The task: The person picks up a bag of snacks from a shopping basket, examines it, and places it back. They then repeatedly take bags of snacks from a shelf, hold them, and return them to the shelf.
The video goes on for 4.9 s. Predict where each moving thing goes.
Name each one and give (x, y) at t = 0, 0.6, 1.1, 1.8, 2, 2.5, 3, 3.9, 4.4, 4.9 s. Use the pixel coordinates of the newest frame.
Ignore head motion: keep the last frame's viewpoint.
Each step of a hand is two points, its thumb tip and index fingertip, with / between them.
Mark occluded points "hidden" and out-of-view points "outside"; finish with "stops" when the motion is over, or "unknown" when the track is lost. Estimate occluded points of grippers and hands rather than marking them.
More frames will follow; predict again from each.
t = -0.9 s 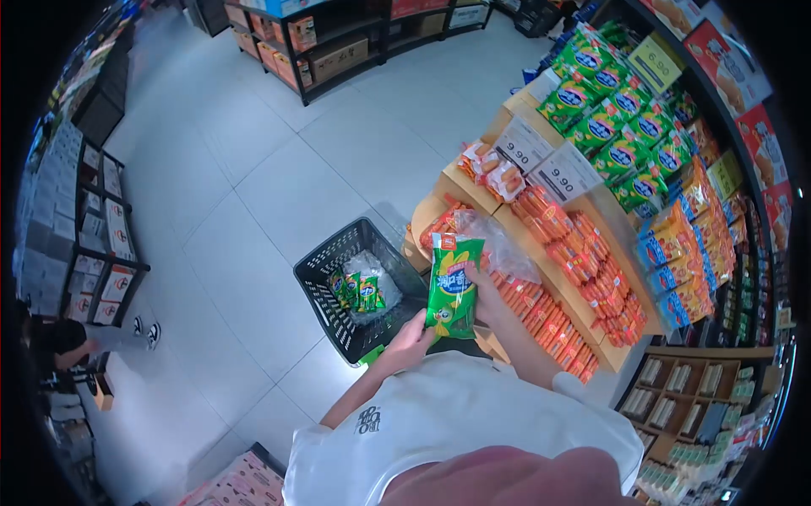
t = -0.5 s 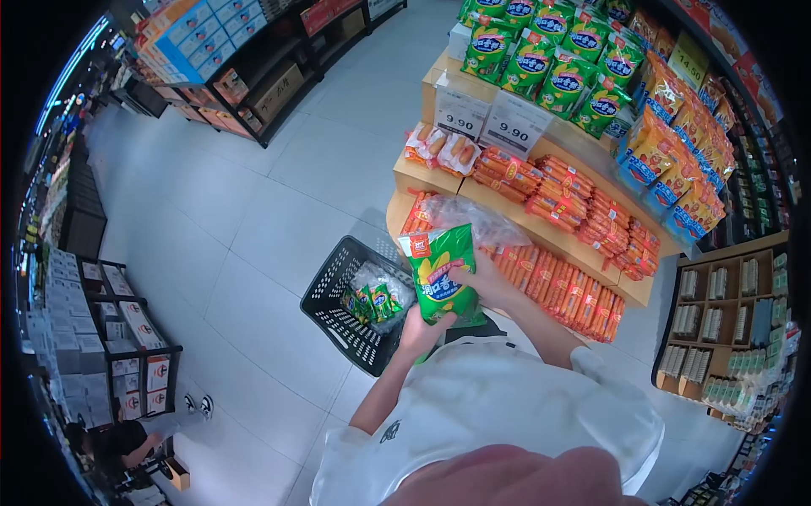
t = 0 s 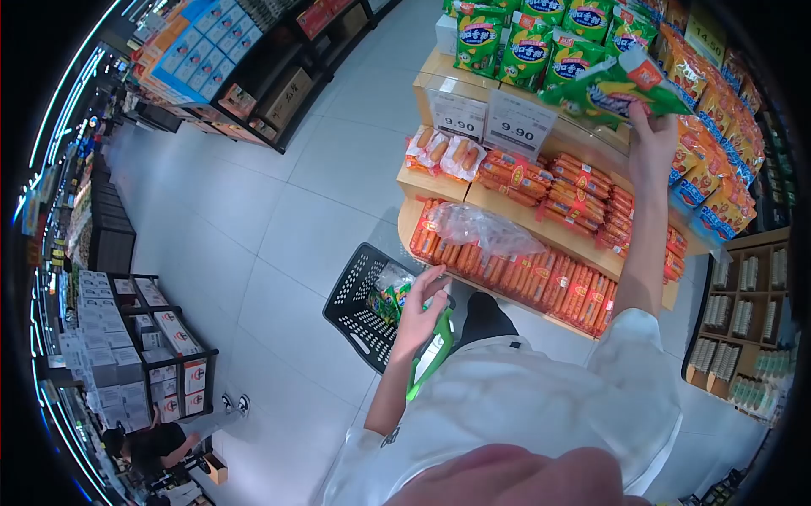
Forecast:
green snack bag: (384, 304) (384, 304) (384, 304) (384, 304) (384, 304) (384, 304) (381, 305) (390, 306) (362, 292) (383, 283)
left hand: (445, 291)/(440, 268) (432, 304)/(438, 294) (415, 310)/(418, 301) (385, 324)/(389, 320) (382, 326)/(388, 327) (399, 316)/(400, 315) (387, 310)/(386, 308) (386, 319)/(389, 318) (354, 313)/(354, 307) (368, 356)/(366, 348)
right hand: (631, 100)/(642, 89) (622, 90)/(635, 89) (612, 102)/(634, 94) (443, 290)/(430, 280) (428, 356)/(419, 349) (431, 348)/(428, 346) (432, 352)/(432, 346) (432, 347)/(430, 345) (426, 338)/(423, 327) (381, 300)/(359, 288)

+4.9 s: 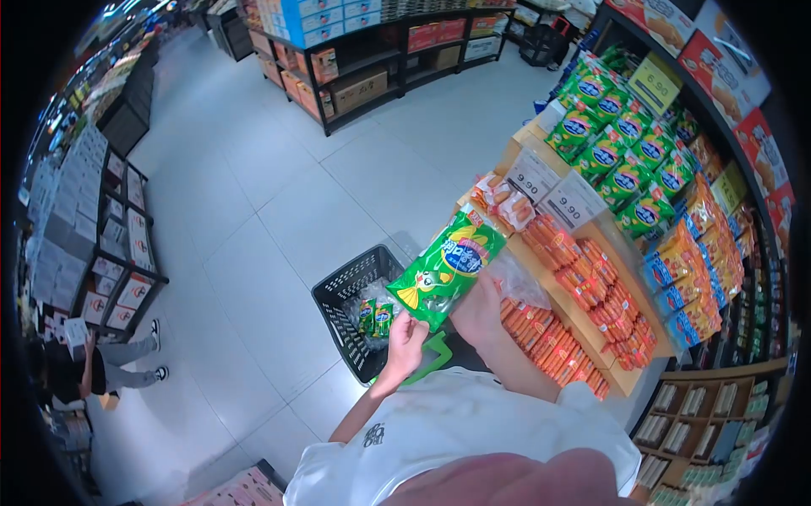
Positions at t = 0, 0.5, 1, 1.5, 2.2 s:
green snack bag: (447, 268) (583, 226) (621, 179) (625, 186) (618, 181)
left hand: (426, 320)/(429, 311) (475, 340)/(481, 330) (489, 331)/(499, 316) (484, 332)/(490, 315) (447, 317)/(450, 311)
right hand: (484, 266)/(458, 253) (595, 233)/(602, 219) (625, 178)/(633, 174) (648, 172)/(655, 156) (624, 160)/(626, 146)

